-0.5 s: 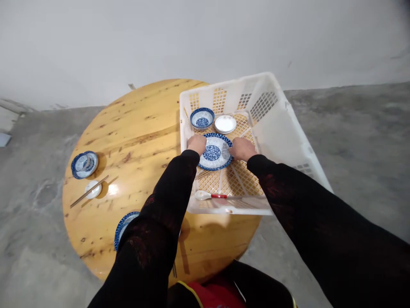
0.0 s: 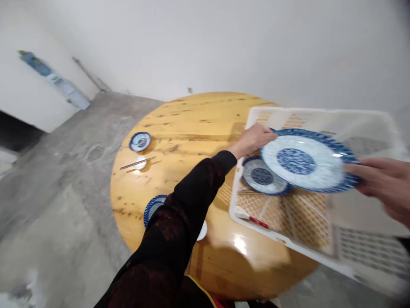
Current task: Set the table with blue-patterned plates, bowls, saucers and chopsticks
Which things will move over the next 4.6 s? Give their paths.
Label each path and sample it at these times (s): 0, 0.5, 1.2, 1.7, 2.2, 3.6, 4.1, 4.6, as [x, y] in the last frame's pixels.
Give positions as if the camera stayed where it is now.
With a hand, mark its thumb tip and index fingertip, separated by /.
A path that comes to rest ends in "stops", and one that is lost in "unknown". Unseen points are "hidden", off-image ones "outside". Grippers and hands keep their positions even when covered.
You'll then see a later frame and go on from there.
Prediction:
blue-patterned plate: [219, 192] [130, 230] [63, 195] [72, 156] [95, 128] [166, 102] [172, 99] [171, 96]

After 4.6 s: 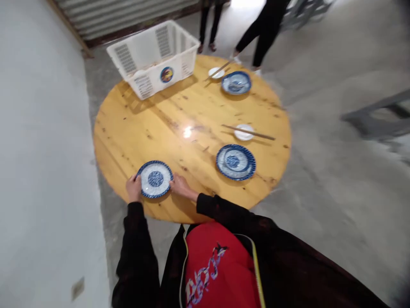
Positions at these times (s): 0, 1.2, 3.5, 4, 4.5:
right hand: [169, 180]/[170, 180] [168, 182]/[166, 181] [370, 27]/[366, 25] unknown

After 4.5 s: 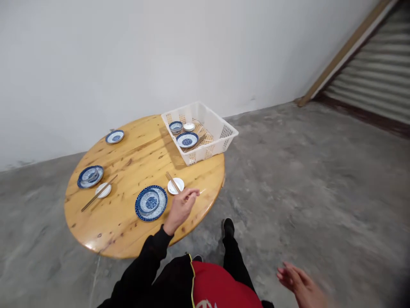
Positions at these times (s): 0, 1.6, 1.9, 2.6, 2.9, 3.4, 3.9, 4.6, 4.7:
blue-patterned bowl: [176, 127] [179, 125] [182, 130] [199, 151] [193, 211] [78, 304] [12, 279] outside [10, 210]
left hand: [196, 194]/[201, 194] [176, 127]/[177, 129] unknown

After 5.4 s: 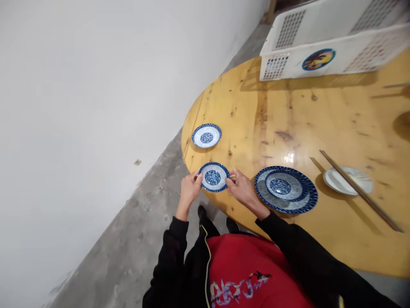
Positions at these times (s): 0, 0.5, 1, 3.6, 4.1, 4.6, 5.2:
blue-patterned bowl: [213, 177] [205, 133] [206, 134] [210, 130] stops
left hand: [201, 175]/[204, 179] [198, 129]/[198, 133] [202, 128]/[201, 132] unknown
right hand: [227, 180]/[226, 177] [213, 137]/[216, 136] [213, 138]/[217, 138] unknown

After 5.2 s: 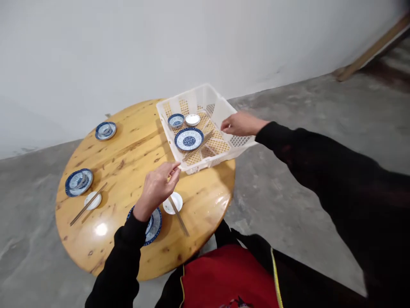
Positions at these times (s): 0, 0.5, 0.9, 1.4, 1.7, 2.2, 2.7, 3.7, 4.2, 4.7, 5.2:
pair of wooden chopsticks: [195, 150] [195, 150] [195, 150] [201, 150] [207, 137] [203, 129] [183, 122] [151, 168] outside outside outside
small white saucer: [193, 119] [193, 119] [193, 119] [193, 119] [193, 119] [193, 119] [193, 119] [195, 112] [153, 306] outside [9, 268]
left hand: [177, 171]/[180, 166] [194, 142]/[195, 140] [191, 141]/[192, 140] [189, 138]/[191, 138] [177, 133]/[182, 135] [181, 114]/[182, 115] [189, 119]/[193, 127] [148, 160]/[157, 163] outside outside outside
right hand: [225, 131]/[223, 132] [210, 141]/[207, 142] [210, 143]/[207, 141] [212, 147]/[210, 148] [225, 139]/[227, 142] [219, 139]/[225, 141] [201, 135]/[207, 137] [199, 114]/[197, 114] [161, 294]/[174, 292] outside [27, 259]/[34, 261]

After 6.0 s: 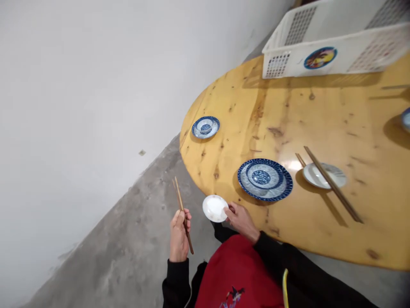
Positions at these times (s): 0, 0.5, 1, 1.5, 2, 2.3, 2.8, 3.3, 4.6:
pair of wooden chopsticks: [183, 216] [183, 152] [183, 130] [189, 124] [196, 125] [196, 126] [194, 129] [208, 148] [211, 144]
small white saucer: [215, 208] [207, 165] [214, 143] [214, 139] stops
blue-patterned plate and bowl set: [265, 180] [265, 180] [265, 180] [265, 180] [269, 171] [274, 172] [273, 167] [266, 169] [266, 169]
left hand: [186, 210]/[187, 214] [186, 149]/[186, 151] [184, 130]/[186, 133] [190, 124]/[191, 127] [198, 124]/[199, 129] [199, 125]/[200, 129] [196, 126]/[199, 131] [203, 150]/[205, 154] [202, 148]/[199, 153]
right hand: [223, 209]/[224, 213] [218, 167]/[223, 167] [217, 152]/[216, 151] [233, 159]/[228, 162] [255, 174]/[252, 179] [260, 177]/[258, 180] [265, 176]/[261, 177] [212, 143]/[212, 147] [220, 140]/[214, 145]

